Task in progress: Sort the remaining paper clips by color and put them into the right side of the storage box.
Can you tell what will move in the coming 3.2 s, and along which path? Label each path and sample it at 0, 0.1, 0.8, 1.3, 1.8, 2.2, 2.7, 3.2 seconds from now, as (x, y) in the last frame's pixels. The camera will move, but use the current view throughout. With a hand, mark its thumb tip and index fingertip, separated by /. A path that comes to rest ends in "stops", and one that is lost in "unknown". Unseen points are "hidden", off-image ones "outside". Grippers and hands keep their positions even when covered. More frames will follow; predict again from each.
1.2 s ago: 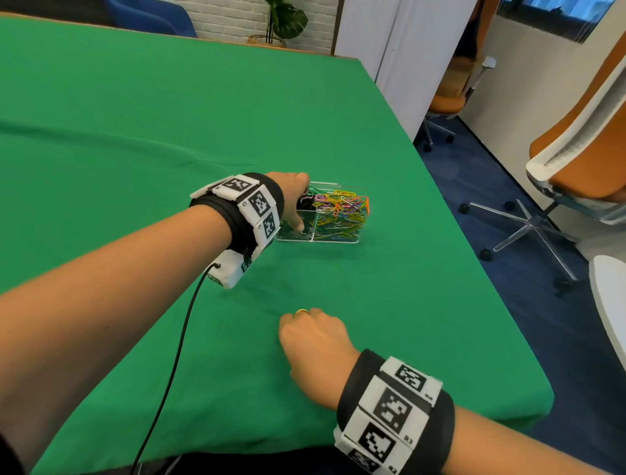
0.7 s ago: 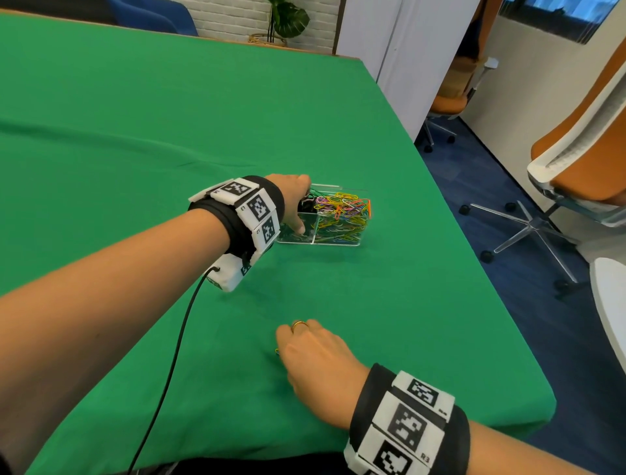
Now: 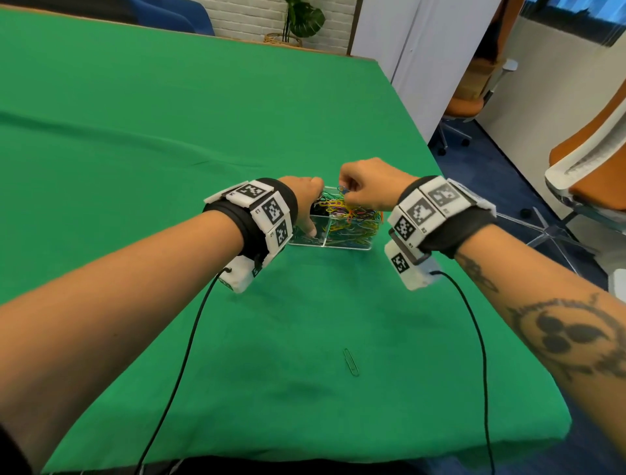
clear storage box of colorful clips: (336, 221) (336, 221) (336, 221) (336, 221) (336, 221) (336, 221) (336, 221) (326, 209)
left hand: (317, 234)/(312, 194) (317, 233)/(312, 194) (316, 234)/(312, 192) (316, 235)/(312, 194) (315, 234)/(312, 195) (317, 236)/(316, 189) (293, 228)/(284, 187) (289, 215)/(280, 171)
right hand: (348, 192)/(342, 187) (346, 197)/(340, 188) (345, 363)/(359, 350) (370, 251)/(366, 248) (372, 186)/(366, 183) (407, 220)/(396, 209) (361, 236)/(372, 212) (349, 222)/(361, 205)

